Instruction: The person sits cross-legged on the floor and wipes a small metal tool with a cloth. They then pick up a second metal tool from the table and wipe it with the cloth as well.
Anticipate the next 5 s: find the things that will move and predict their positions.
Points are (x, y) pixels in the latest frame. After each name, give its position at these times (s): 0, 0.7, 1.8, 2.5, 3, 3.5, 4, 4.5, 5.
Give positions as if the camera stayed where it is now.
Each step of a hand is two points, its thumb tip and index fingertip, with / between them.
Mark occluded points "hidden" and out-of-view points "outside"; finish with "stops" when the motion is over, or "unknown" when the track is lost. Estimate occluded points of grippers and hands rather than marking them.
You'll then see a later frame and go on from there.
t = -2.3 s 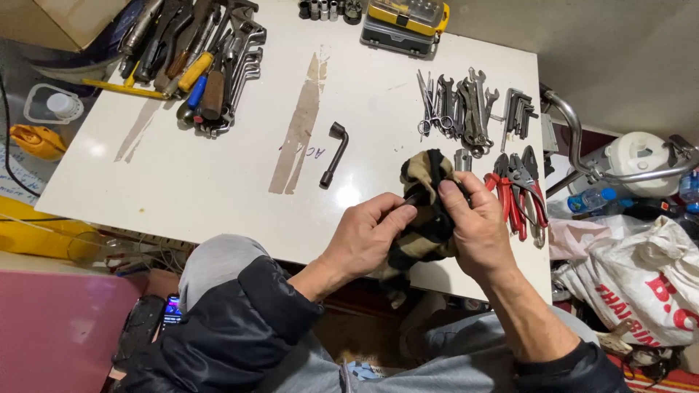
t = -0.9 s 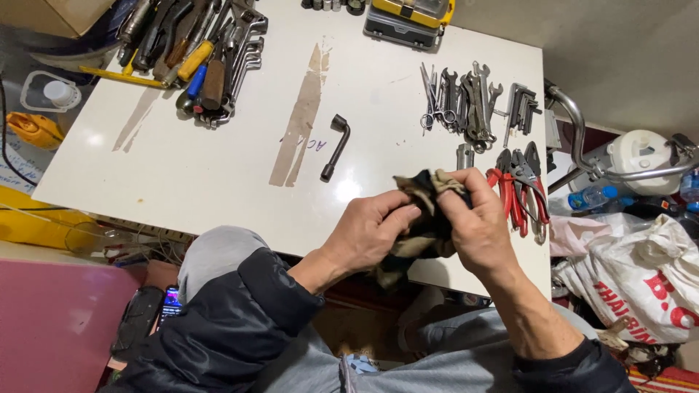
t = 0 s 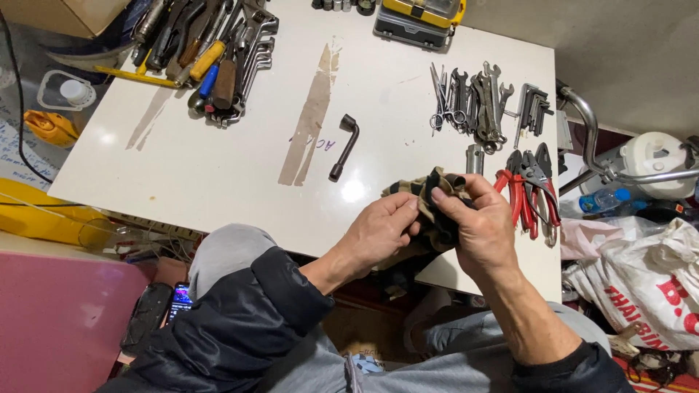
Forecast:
black and tan striped cloth: (431, 213) (430, 222) (425, 226) (439, 221) (443, 224) (447, 235) (426, 228) (437, 228) (432, 229)
dark L-shaped socket wrench: hidden (429, 196) (421, 194) (423, 199) (428, 207) (430, 202) (413, 206) (418, 212) (417, 222)
left hand: (413, 202)/(427, 214) (415, 201)/(415, 234) (410, 188)/(416, 222) (415, 207)/(417, 231) (423, 222)/(419, 234) (418, 208)/(429, 229) (415, 212)/(418, 221) (420, 227)/(410, 237) (418, 233)/(407, 242)
right hand: (434, 190)/(445, 180) (426, 202)/(433, 185) (426, 207)/(422, 199) (427, 207)/(433, 189) (434, 208)/(436, 191) (457, 220)/(455, 185) (431, 209)/(422, 189) (452, 179)/(446, 170) (422, 207)/(415, 188)

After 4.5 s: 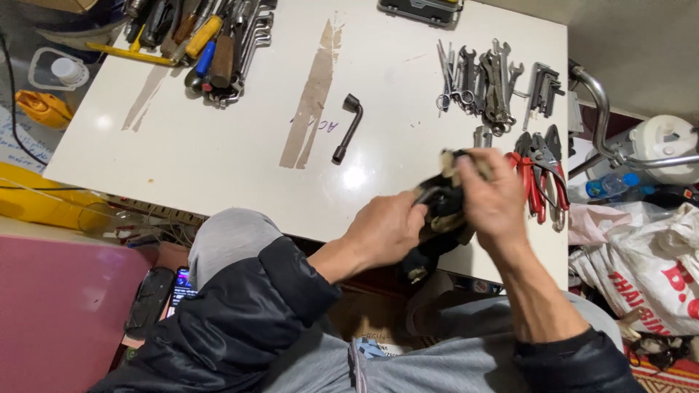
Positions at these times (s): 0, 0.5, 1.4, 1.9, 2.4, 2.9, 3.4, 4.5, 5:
black and tan striped cloth: (443, 213) (438, 214) (440, 211) (431, 219) (439, 210) (445, 209) (438, 208) (441, 201) (437, 224)
dark L-shaped socket wrench: (424, 196) (423, 206) (425, 200) (415, 204) (427, 181) (434, 187) (430, 187) (435, 184) (428, 189)
left hand: (427, 212)/(415, 222) (424, 217)/(412, 227) (421, 211)/(410, 224) (413, 213)/(403, 227) (419, 192)/(431, 208) (422, 198)/(433, 215) (424, 204)/(425, 225) (432, 188)/(443, 212) (434, 186)/(433, 174)
right hand: (460, 162)/(454, 153) (428, 191)/(421, 172) (436, 170)/(432, 159) (438, 200)/(427, 187) (448, 185)/(454, 166) (443, 187)/(470, 161) (430, 186)/(454, 160) (450, 186)/(458, 163) (442, 204)/(444, 184)

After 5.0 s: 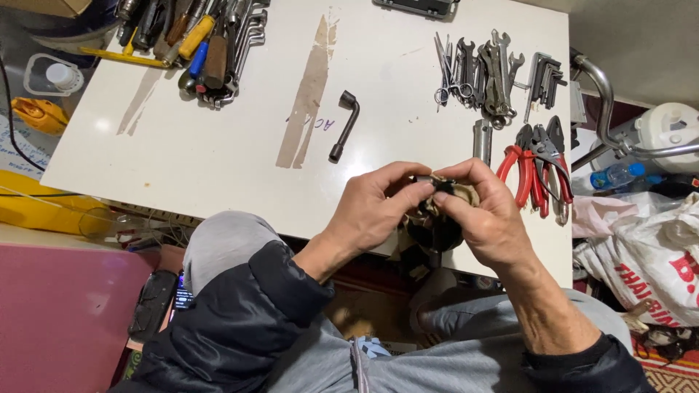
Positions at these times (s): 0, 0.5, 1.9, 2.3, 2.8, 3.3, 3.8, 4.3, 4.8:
black and tan striped cloth: (437, 221) (433, 219) (439, 236) (419, 225) (419, 225) (434, 228) (447, 245) (448, 211) (426, 222)
dark L-shaped socket wrench: (426, 186) (426, 194) (424, 197) (413, 201) (414, 206) (417, 194) (423, 208) (398, 184) (390, 171)
left hand: (432, 182)/(430, 170) (424, 199)/(424, 188) (410, 183)/(417, 194) (405, 188)/(400, 214) (413, 204)/(409, 225) (400, 183)/(399, 199) (413, 200)/(423, 194) (378, 171)/(387, 194) (372, 162)/(388, 185)
right hand: (441, 200)/(443, 180) (439, 211)/(431, 188) (437, 222)/(434, 198) (438, 219)/(421, 198) (422, 225)/(416, 196) (442, 227)/(431, 184) (437, 227)/(422, 193) (467, 172)/(466, 148) (420, 272)/(406, 218)

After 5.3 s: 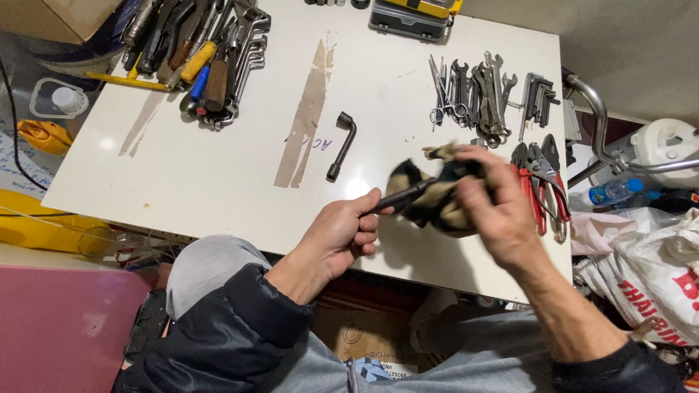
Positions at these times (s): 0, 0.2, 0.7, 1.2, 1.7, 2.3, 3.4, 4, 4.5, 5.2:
black and tan striped cloth: (439, 194) (424, 213) (452, 206) (429, 198) (409, 208) (468, 176) (440, 258) (443, 254) (440, 231) (444, 237)
dark L-shaped socket wrench: (395, 199) (396, 210) (391, 186) (398, 176) (394, 162) (401, 183) hidden hidden (416, 229) (419, 219)
left hand: (376, 190)/(393, 211) (380, 196)/(394, 219) (378, 188)/(390, 205) (385, 173)/(399, 193) (383, 160)/(396, 180) (386, 177)/(392, 201) (409, 242)/(405, 258) (418, 247)/(410, 260) (411, 224)/(413, 238) (410, 227)/(403, 234)
right hand: (459, 178)/(456, 153) (419, 221)/(415, 190) (462, 168)/(449, 180) (471, 188)/(465, 180) (429, 226)/(447, 165) (497, 164)/(489, 162) (437, 247)/(430, 238) (442, 242)/(435, 232) (455, 185)/(452, 197) (456, 196)/(450, 203)

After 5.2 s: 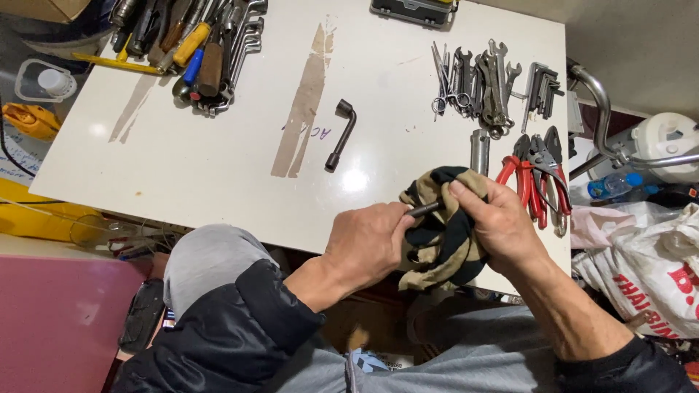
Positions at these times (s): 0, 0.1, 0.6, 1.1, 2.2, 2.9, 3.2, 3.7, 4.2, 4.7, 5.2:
black and tan striped cloth: (446, 229) (446, 229) (445, 230) (449, 241) (450, 237) (453, 196) (445, 208) (446, 212) (438, 210) (438, 208) (444, 220)
dark L-shaped socket wrench: (421, 211) (420, 222) (418, 216) (419, 227) hidden (419, 207) (426, 217) (428, 223) (426, 223) (421, 230) (426, 230)
left hand: (411, 218)/(403, 225) (412, 223)/(411, 240) (413, 223)/(399, 233) (417, 230)/(407, 244) (422, 229)/(423, 249) (413, 211)/(431, 220) (420, 225)/(429, 226) (425, 227)/(433, 233) (423, 230)/(431, 234) (422, 225)/(436, 235) (422, 233)/(434, 244)
right hand: (459, 187)/(452, 194) (449, 193)/(447, 199) (447, 187)/(447, 198) (433, 213)/(447, 219) (442, 228)/(442, 219) (472, 197)/(460, 173) (443, 186)/(443, 172) (458, 183)/(452, 187) (437, 179)/(431, 177) (437, 191)/(429, 180) (442, 196)/(438, 188)

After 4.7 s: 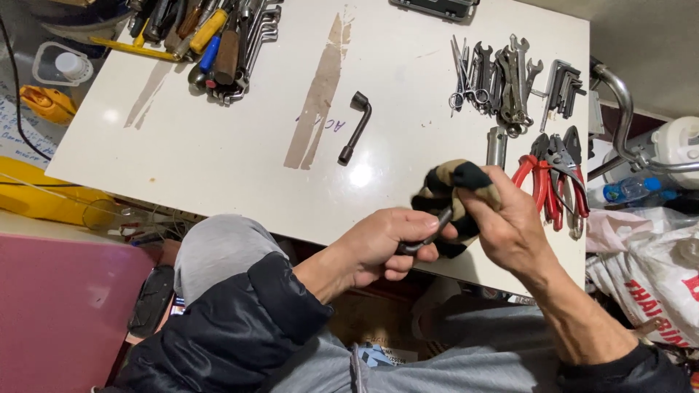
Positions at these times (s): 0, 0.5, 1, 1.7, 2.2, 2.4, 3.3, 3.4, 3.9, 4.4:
black and tan striped cloth: (454, 205) (460, 218) (460, 242) (467, 197) (446, 195) (444, 199) (440, 207) (429, 203) (413, 206) (457, 176)
dark L-shaped socket wrench: (435, 227) (440, 227) (436, 228) (425, 187) (426, 203) (427, 209) (410, 172) (392, 159) (403, 168) (365, 147)
left hand: (437, 222)/(450, 233) (436, 230)/(447, 242) (431, 236)/(416, 240) (409, 170)/(432, 187) (433, 194)/(438, 218) (410, 168)/(444, 216) (421, 190)/(414, 201) (406, 181)/(399, 193) (415, 186)/(412, 190) (381, 162)/(387, 170)
right hand: (454, 188)/(446, 176) (459, 193)/(455, 185) (448, 212)/(453, 220) (461, 182)/(472, 165) (435, 177)/(457, 166) (439, 176)/(449, 163) (452, 220)/(447, 156) (480, 205)/(463, 171) (436, 206)/(429, 209) (555, 149)/(551, 153)

